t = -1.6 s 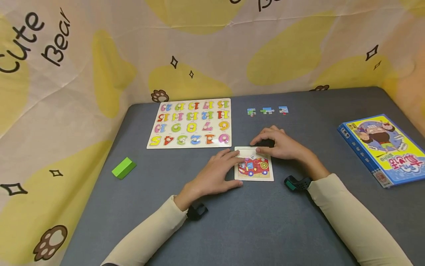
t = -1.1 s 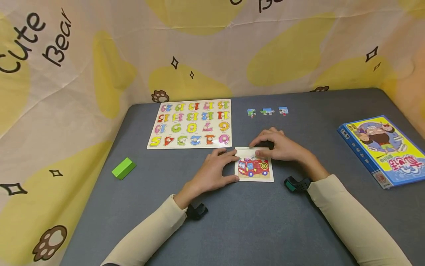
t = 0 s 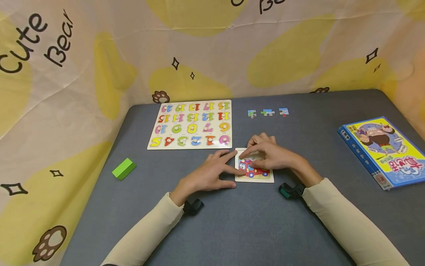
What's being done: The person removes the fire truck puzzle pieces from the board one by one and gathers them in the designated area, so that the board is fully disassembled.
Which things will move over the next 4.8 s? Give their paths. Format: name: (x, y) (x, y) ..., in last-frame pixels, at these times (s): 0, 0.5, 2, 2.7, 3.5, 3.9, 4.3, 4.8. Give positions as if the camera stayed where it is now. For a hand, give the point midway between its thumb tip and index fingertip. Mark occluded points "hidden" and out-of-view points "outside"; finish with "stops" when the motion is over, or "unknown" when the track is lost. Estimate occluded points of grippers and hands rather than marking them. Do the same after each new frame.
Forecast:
pink and white jigsaw piece: (243, 165) (243, 164) (243, 165) (244, 164) (244, 164) (245, 162) (253, 150) (257, 141)
right hand: (244, 162) (243, 163) (242, 164) (241, 165) (242, 164) (242, 163) (250, 151) (254, 142)

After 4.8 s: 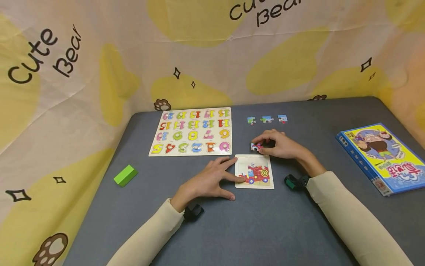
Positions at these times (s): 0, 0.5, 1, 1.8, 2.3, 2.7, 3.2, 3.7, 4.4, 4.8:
pink and white jigsaw piece: (256, 147) (256, 139) (255, 136) (254, 135) (253, 133) stops
right hand: (253, 147) (254, 139) (253, 135) (255, 135) (254, 133) (253, 132) (253, 131) (256, 135) (249, 165) (251, 168)

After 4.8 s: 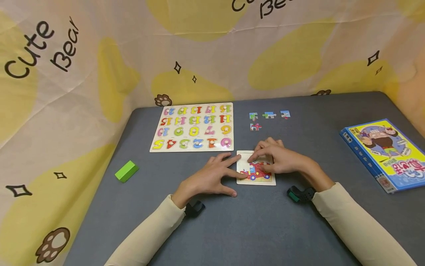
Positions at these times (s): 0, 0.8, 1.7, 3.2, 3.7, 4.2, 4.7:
red and blue jigsaw piece: (256, 168) (256, 167) (256, 167) (257, 165) (260, 155) (266, 148) (271, 140)
right hand: (253, 165) (253, 165) (253, 167) (252, 164) (257, 155) (263, 147) (268, 138)

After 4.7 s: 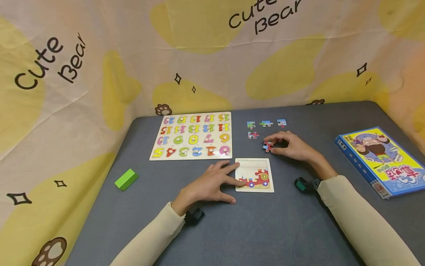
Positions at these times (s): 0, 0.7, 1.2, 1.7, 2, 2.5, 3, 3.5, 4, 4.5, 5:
red and blue jigsaw piece: (268, 147) (268, 138) (268, 137) stops
right hand: (266, 145) (266, 137) (267, 134) (270, 136) (270, 134) (271, 134) (263, 156) (259, 167) (259, 174) stops

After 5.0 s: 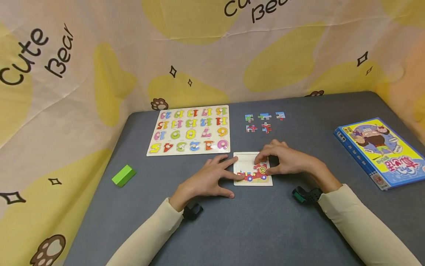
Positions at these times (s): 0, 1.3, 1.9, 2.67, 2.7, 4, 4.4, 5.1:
red jigsaw piece with yellow hose reel: (262, 168) (262, 168) (262, 165) (268, 154) (269, 154) (279, 138) (281, 134) (282, 129)
right hand: (259, 170) (258, 169) (259, 166) (265, 154) (266, 154) (277, 138) (279, 133) (280, 129)

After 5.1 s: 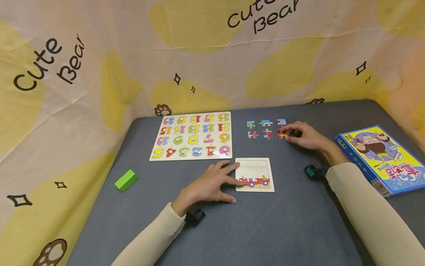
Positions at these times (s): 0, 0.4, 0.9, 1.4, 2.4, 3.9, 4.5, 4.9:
left hand: (239, 194) (238, 193) (238, 193) (239, 193) (239, 191) (237, 179) stops
right hand: (281, 135) (283, 133) (284, 134) (284, 133) (277, 140) (245, 180) stops

